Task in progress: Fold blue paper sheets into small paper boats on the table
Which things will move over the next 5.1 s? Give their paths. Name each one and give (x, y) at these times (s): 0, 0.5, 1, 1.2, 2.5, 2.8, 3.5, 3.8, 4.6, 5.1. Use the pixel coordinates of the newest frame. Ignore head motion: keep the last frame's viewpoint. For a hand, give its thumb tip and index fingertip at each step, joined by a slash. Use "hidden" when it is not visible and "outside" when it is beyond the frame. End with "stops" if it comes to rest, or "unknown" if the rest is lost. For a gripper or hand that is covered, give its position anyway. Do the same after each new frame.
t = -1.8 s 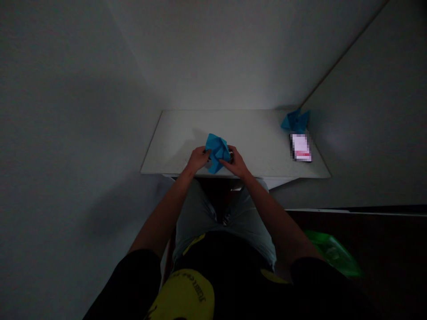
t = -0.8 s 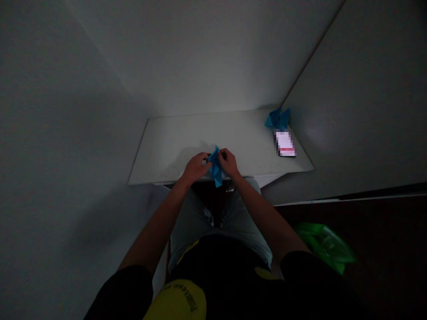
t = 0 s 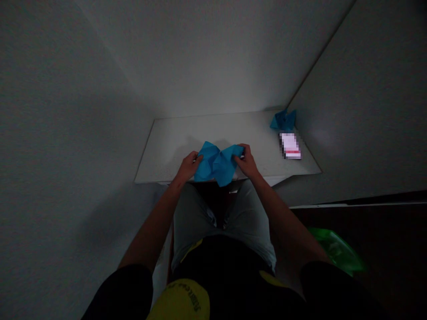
blue paper sheet: (218, 163) (210, 170) (207, 177) (207, 174) (211, 159) (208, 161) (207, 162) (207, 162) (207, 162) (204, 163)
left hand: (202, 155)/(200, 160) (203, 157)/(204, 162) (203, 163)/(200, 168) (201, 159)/(199, 164) (194, 148)/(193, 147) (209, 159)/(204, 148) (215, 167)/(207, 150) (215, 166)/(208, 150) (215, 166)/(208, 150) (206, 148)/(200, 140)
right hand: (233, 154)/(236, 146) (221, 165)/(221, 150) (223, 167)/(222, 170) (224, 167)/(218, 167) (225, 150)/(230, 139) (216, 161)/(217, 152) stops

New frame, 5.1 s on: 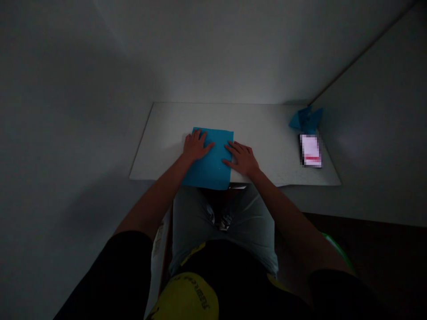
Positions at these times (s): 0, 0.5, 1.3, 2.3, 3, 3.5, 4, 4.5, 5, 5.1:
blue paper sheet: (210, 160) (213, 154) (202, 145) (167, 141) (165, 146) stops
blue paper sheet: (300, 121) (300, 121) (300, 121) (303, 118) (232, 149) (223, 153) (225, 154) (222, 158) (224, 155) (224, 155)
left hand: (213, 143)/(206, 132) (212, 152)/(207, 137) (216, 157)/(210, 144) (176, 157)/(174, 141) (216, 150)/(212, 142) (216, 158)/(217, 145) (216, 158)/(220, 152) (224, 146)/(221, 146) (219, 137)/(219, 141) (217, 133)/(217, 139)
right hand: (223, 160)/(224, 146) (227, 155)/(225, 144) (223, 165)/(220, 152) (287, 129)/(287, 124) (230, 164)/(227, 153) (229, 161)/(226, 158) (226, 161)/(225, 154) (224, 166)/(223, 155) (225, 165)/(225, 152) (226, 165)/(226, 152)

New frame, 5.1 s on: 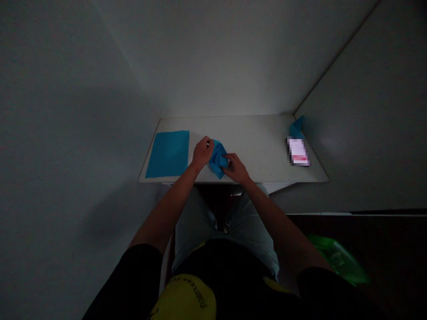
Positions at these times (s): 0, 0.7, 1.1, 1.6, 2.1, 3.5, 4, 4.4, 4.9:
blue paper sheet: (219, 159) (219, 157) (225, 162) (230, 165) (218, 166) (233, 154) (231, 158) stops
left hand: (212, 140)/(212, 145) (209, 152)/(213, 157) (219, 156)/(224, 153) (221, 162)/(223, 163) (203, 153)/(204, 158) (228, 167)/(224, 153) (229, 176)/(223, 155) stops
right hand: (222, 168)/(221, 157) (224, 163)/(225, 153) (227, 158)/(229, 156) (232, 150)/(232, 154) (241, 153)/(242, 159) (252, 163)/(255, 156) (228, 148)/(231, 138) (227, 145)/(227, 135) (221, 137)/(223, 128)

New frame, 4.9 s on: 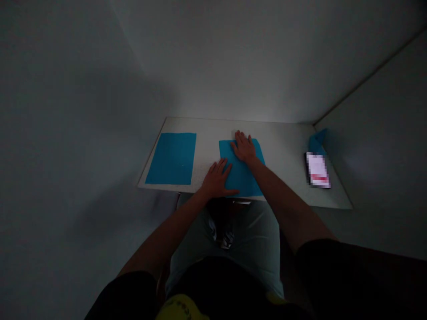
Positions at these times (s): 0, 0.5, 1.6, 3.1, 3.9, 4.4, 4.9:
blue paper sheet: (241, 169) (244, 168) (224, 169) (172, 158) stops
blue paper sheet: (318, 142) (318, 142) (318, 142) (318, 142) (283, 136) (226, 170) (228, 176)
left hand: (237, 192)/(231, 165) (238, 191)/(231, 164) (208, 152)/(209, 156) (223, 180)/(217, 164) (223, 180)/(215, 165) (220, 170)/(219, 159) (221, 173)/(220, 164)
right hand: (230, 143)/(233, 133) (248, 146)/(254, 137) (256, 177)/(259, 165) (276, 161)/(276, 156) (278, 148)/(273, 140) (222, 189)/(218, 180) (232, 178)/(230, 169)

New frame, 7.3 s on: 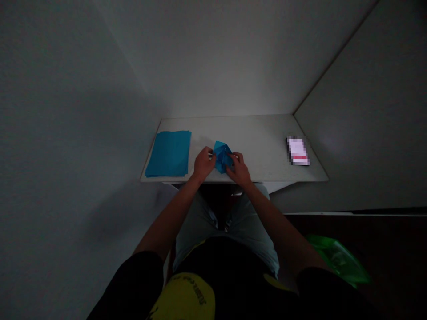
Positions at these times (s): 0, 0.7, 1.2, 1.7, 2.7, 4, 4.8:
blue paper sheet: (223, 157) (219, 156) (231, 163) (224, 160) (229, 157) stops
left hand: (214, 154)/(214, 154) (210, 149)/(209, 150) (224, 162)/(222, 162) (212, 150)/(209, 153) (213, 134)/(211, 130) (218, 141)/(211, 132) (226, 161)/(217, 149)
right hand: (225, 166)/(226, 153) (226, 162)/(226, 157) (229, 155)/(231, 157) (240, 155)/(242, 161) (259, 158)/(260, 164) (224, 145)/(229, 136) (238, 169)/(238, 157)

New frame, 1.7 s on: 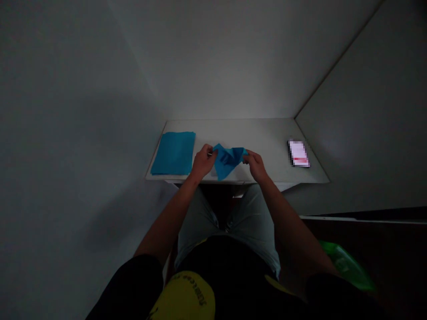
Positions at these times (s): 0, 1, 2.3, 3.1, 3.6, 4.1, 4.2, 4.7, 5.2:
blue paper sheet: (228, 160) (231, 158) (229, 159) (232, 159) (230, 161) (230, 161) (230, 163) (227, 161) (184, 151)
left hand: (216, 150)/(214, 153) (217, 135)/(215, 131) (221, 143)/(215, 134) (229, 162)/(220, 150) (221, 155)/(210, 152) (218, 153)/(210, 149) (217, 155)/(211, 150) (211, 152)/(211, 152) (169, 142)/(166, 140)
right hand: (243, 155)/(245, 161) (261, 159)/(262, 165) (227, 147)/(232, 138) (241, 170)/(241, 158) stops

